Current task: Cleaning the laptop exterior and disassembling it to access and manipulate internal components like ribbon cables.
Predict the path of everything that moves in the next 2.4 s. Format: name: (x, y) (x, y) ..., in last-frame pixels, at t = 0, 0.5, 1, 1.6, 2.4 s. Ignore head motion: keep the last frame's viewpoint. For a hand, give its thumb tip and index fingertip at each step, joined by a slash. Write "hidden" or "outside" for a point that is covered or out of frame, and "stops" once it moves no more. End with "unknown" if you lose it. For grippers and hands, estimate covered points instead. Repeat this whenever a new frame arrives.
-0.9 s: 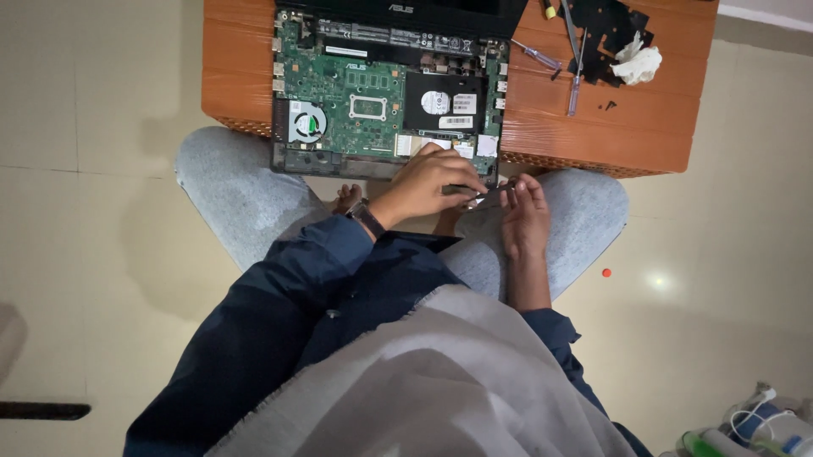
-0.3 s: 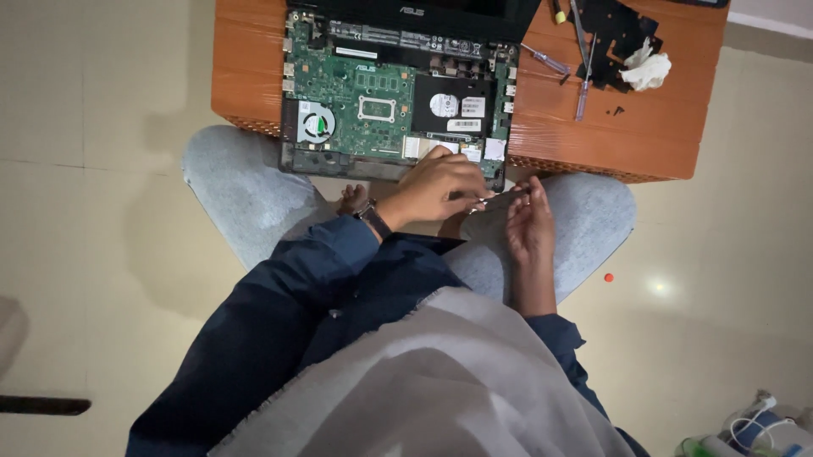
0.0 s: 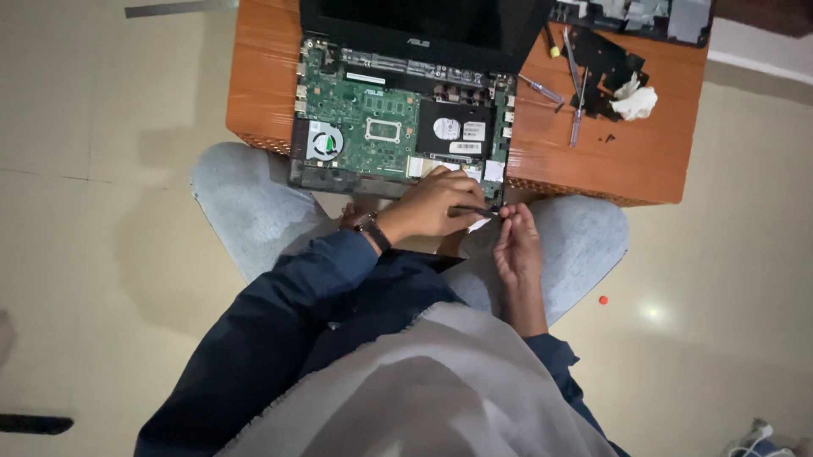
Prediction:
thin dark metal tweezers: (481, 212) (525, 173) (462, 144) (451, 148) (452, 151)
left hand: (481, 218)/(483, 213) (411, 156)/(425, 143) (414, 159)/(423, 148) stops
right hand: (518, 219)/(521, 206) (517, 178)/(538, 151) (467, 145)/(478, 123) (468, 149)/(476, 135) (465, 150)/(472, 135)

